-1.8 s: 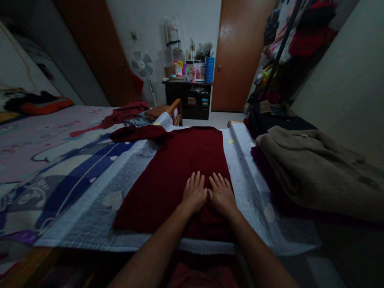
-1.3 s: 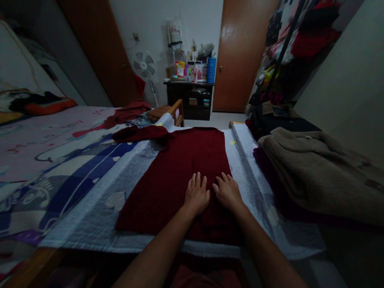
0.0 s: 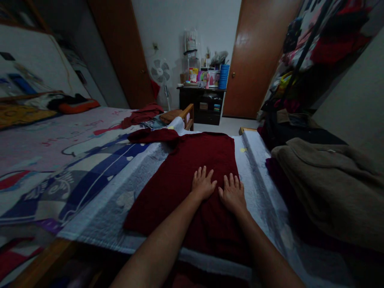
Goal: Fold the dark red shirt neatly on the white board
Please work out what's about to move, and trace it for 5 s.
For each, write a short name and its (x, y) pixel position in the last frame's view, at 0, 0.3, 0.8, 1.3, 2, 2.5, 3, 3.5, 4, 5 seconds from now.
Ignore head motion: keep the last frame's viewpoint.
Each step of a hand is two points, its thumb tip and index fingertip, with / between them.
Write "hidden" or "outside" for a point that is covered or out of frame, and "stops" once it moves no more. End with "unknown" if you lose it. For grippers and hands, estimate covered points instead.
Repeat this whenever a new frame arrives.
dark red long-sleeved shirt: (197, 175) (197, 175) (197, 175) (197, 175) (197, 175) (197, 175) (196, 173) (195, 173) (197, 176) (205, 180)
left hand: (216, 181)/(212, 170) (214, 183)/(210, 172) (209, 188)/(205, 175) (208, 188)/(205, 175) (164, 147)/(161, 140) (162, 144)/(161, 138) (152, 140)/(148, 135) (173, 144)/(170, 132) (201, 187)/(209, 177) (156, 188)/(157, 186)
right hand: (220, 188)/(225, 176) (220, 188)/(225, 176) (220, 188)/(224, 177) (211, 175)/(211, 167) (212, 175)/(212, 168) (208, 170)/(208, 164) (203, 172)/(204, 165) (203, 171)/(203, 165) (212, 161)/(215, 157) (237, 161)/(239, 157)

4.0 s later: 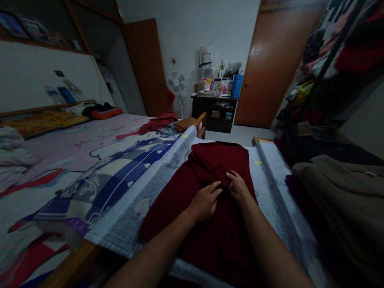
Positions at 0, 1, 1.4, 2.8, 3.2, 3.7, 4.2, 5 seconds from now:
dark red long-sleeved shirt: (209, 186) (216, 191) (224, 190) (225, 188) (223, 187) stops
left hand: (214, 201)/(223, 191) (170, 197)/(170, 195) (193, 205)/(198, 197) (210, 216)/(209, 200) (211, 217)/(220, 207) (241, 196)/(243, 192) (236, 194)/(240, 192) (236, 195)/(240, 187)
right hand: (226, 173)/(229, 169) (253, 176)/(256, 171) (280, 161)/(284, 153) (252, 218)/(255, 212) (257, 223)/(254, 212) (237, 236)/(232, 215) (253, 223)/(243, 213) (248, 230)/(242, 214)

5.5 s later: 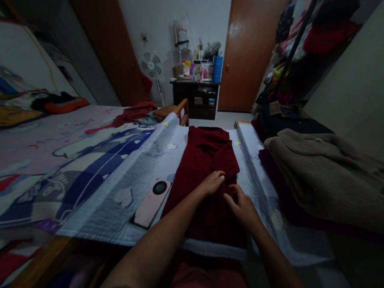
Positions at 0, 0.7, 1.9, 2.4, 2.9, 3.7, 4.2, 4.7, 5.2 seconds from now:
left hand: (223, 177)/(227, 175) (217, 213)/(224, 199) (193, 228)/(196, 217) (167, 217)/(176, 210) (169, 219)/(176, 209) (193, 170)/(194, 168) (199, 163)/(198, 158) (196, 144)/(200, 144) (195, 143)/(198, 141)
right hand: (226, 194)/(227, 189) (233, 214)/(232, 208) (214, 210)/(213, 212) (208, 210)/(203, 209) (198, 227)/(191, 224) (224, 171)/(221, 169) (256, 147)/(266, 134) (233, 144)/(232, 139) (222, 150)/(218, 149)

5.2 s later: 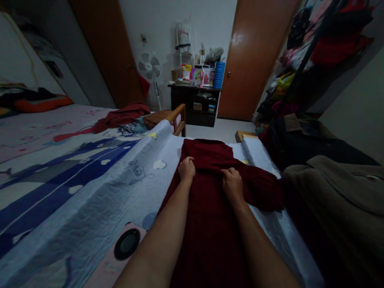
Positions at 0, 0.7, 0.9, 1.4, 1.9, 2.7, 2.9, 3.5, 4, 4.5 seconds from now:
left hand: (190, 162)/(194, 159) (200, 171)/(199, 164) (200, 168)/(199, 163) (201, 176)/(193, 174) (191, 175)/(196, 176) (196, 168)/(195, 159) (196, 168)/(194, 159) (192, 153)/(193, 149) stops
right hand: (225, 176)/(220, 173) (231, 176)/(227, 166) (218, 177)/(213, 171) (219, 175)/(216, 172) (223, 173)/(218, 170) (221, 178)/(219, 172) (221, 180)/(217, 169) (221, 181)/(218, 170) (222, 181)/(219, 171) (224, 156)/(225, 155)

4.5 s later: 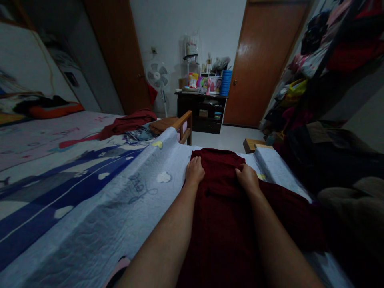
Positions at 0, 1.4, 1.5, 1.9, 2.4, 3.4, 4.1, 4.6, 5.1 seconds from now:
left hand: (199, 165)/(200, 157) (209, 167)/(205, 159) (209, 166)/(205, 158) (211, 167)/(205, 158) (201, 160)/(203, 158) (208, 164)/(203, 157) (211, 165)/(210, 161) (210, 164)/(207, 155) (209, 165)/(205, 158)
right hand: (237, 168)/(237, 167) (243, 175)/(242, 174) stops

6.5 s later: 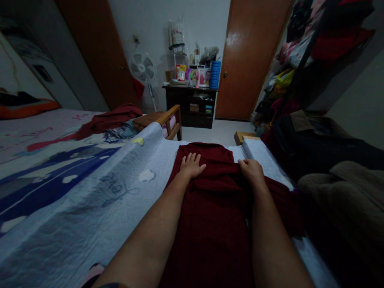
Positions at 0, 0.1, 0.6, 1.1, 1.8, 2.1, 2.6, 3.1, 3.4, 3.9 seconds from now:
left hand: (205, 165)/(199, 156) (205, 165)/(200, 155) (206, 164)/(199, 155) (211, 168)/(201, 155) (214, 168)/(206, 158) (218, 172)/(208, 158) (216, 167)/(207, 156) (211, 160)/(205, 152) (191, 154)/(194, 153) unknown
right hand: (239, 161)/(238, 168) (239, 160)/(238, 170) (237, 164)/(236, 168) (238, 169)/(234, 171) (235, 169)/(233, 171) (236, 169)/(234, 172) (236, 164)/(234, 166) (236, 165)/(235, 169) (237, 160)/(236, 168) (229, 166)/(227, 167)

